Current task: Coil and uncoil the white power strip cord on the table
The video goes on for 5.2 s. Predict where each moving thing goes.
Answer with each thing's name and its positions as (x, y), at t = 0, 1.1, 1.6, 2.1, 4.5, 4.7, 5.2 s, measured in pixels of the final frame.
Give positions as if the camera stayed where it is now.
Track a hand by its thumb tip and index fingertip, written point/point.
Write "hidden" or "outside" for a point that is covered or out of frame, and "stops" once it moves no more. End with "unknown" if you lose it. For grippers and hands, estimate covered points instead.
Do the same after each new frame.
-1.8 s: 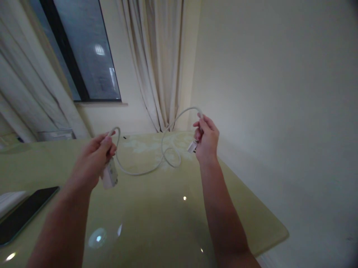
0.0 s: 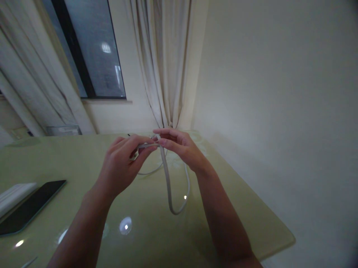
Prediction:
white power strip with cord: (164, 162) (158, 166) (164, 162) (162, 157) (180, 154) (170, 149) (152, 165)
left hand: (153, 147)/(152, 145) (147, 145)/(154, 131) (160, 157)/(158, 133) (148, 147)/(156, 136) (75, 117)/(80, 126) (121, 129)/(127, 130) (152, 152)/(155, 149)
right hand: (158, 141)/(152, 133) (149, 158)/(146, 151) (155, 153)/(151, 145) (167, 147)/(163, 142) (232, 119)/(231, 123) (181, 131)/(181, 136) (153, 152)/(152, 151)

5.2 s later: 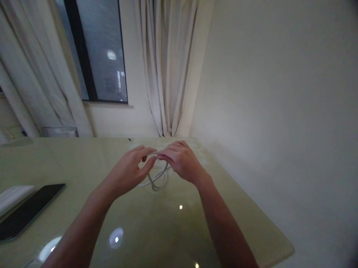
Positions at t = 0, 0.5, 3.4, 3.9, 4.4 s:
white power strip with cord: (157, 171) (158, 169) (143, 165) stops
right hand: (159, 158)/(157, 158) (158, 151)/(158, 145) (161, 117)/(160, 119) (147, 121)/(143, 128) unknown

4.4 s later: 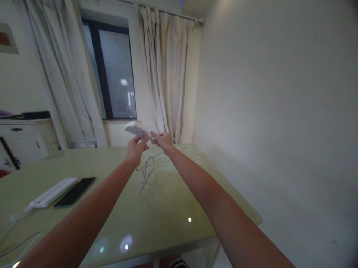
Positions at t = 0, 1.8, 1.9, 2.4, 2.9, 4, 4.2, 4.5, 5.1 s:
white power strip with cord: (147, 159) (148, 164) (153, 163) (164, 166) (164, 171) (159, 171) (152, 162) (143, 165) (134, 170)
left hand: (151, 136)/(148, 137) (113, 134)/(115, 135) (114, 134)/(117, 133) (150, 166)/(152, 169) (161, 171)/(159, 164) (157, 169)/(154, 169) (146, 161)/(142, 163) (135, 162)/(133, 161) (125, 168)/(122, 167)

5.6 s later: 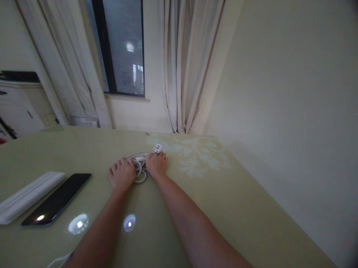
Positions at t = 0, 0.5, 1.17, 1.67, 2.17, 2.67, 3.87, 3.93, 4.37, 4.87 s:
white power strip with cord: (140, 164) (142, 161) (140, 161) (140, 161) (140, 161) (140, 159) (172, 185) (172, 185) (174, 181) (174, 177)
left hand: (131, 158)/(125, 160) (129, 159)/(127, 155) (194, 194)/(194, 196) (193, 200)/(195, 199) (188, 198)/(192, 182) (143, 170)/(131, 162) (159, 178)/(155, 186) (160, 177)/(156, 184) (165, 172)/(160, 172) (167, 175)/(165, 168)
right hand: (152, 153)/(155, 155) (149, 169)/(155, 157) (168, 191)/(166, 197) (164, 202)/(160, 192) (165, 200)/(162, 198) (166, 200)/(172, 204) (181, 183)/(180, 177) (178, 185)/(178, 180) (186, 177)/(188, 174) (174, 191)/(174, 187)

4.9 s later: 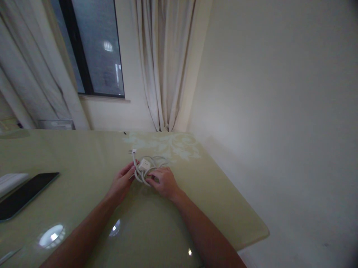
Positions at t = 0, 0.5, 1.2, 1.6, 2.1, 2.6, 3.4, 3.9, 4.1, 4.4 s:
white power strip with cord: (146, 168) (145, 169) (142, 171) (141, 168) (150, 164) (150, 166) (141, 161) (144, 166) (142, 167) (140, 167)
left hand: (138, 166)/(138, 162) (140, 172)/(137, 161) (134, 164)/(132, 166) (133, 164)/(129, 166) (130, 163)/(126, 167) (131, 163)/(127, 163) (151, 178)/(155, 172) (141, 172)/(143, 168) (134, 170)/(139, 167) (138, 170)/(140, 171)
right hand: (145, 181)/(146, 177) (145, 183)/(145, 181) (143, 189)/(147, 183) (151, 172)/(151, 173) (175, 159)/(172, 161) (178, 157)/(176, 165) (154, 168)/(156, 170) (169, 159)/(169, 159) (160, 165)/(163, 161) (153, 170)/(156, 166)

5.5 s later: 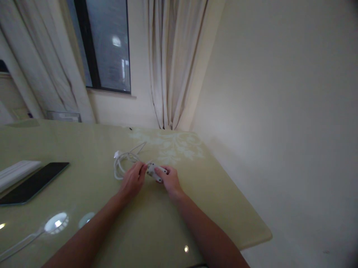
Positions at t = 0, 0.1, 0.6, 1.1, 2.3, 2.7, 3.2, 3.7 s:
left hand: (146, 166)/(145, 171) (149, 168)/(147, 173) (154, 175)/(155, 177) (149, 167)/(147, 164) (108, 150)/(116, 147) (106, 162)/(113, 157) (114, 157)/(118, 154) (127, 162)/(126, 158)
right hand: (156, 168)/(158, 169) (153, 168)/(154, 169) (156, 168)/(161, 165) (160, 164)/(163, 161) (174, 160)/(176, 157) (175, 161)/(176, 158) (151, 175)/(154, 171) (180, 154)/(178, 155)

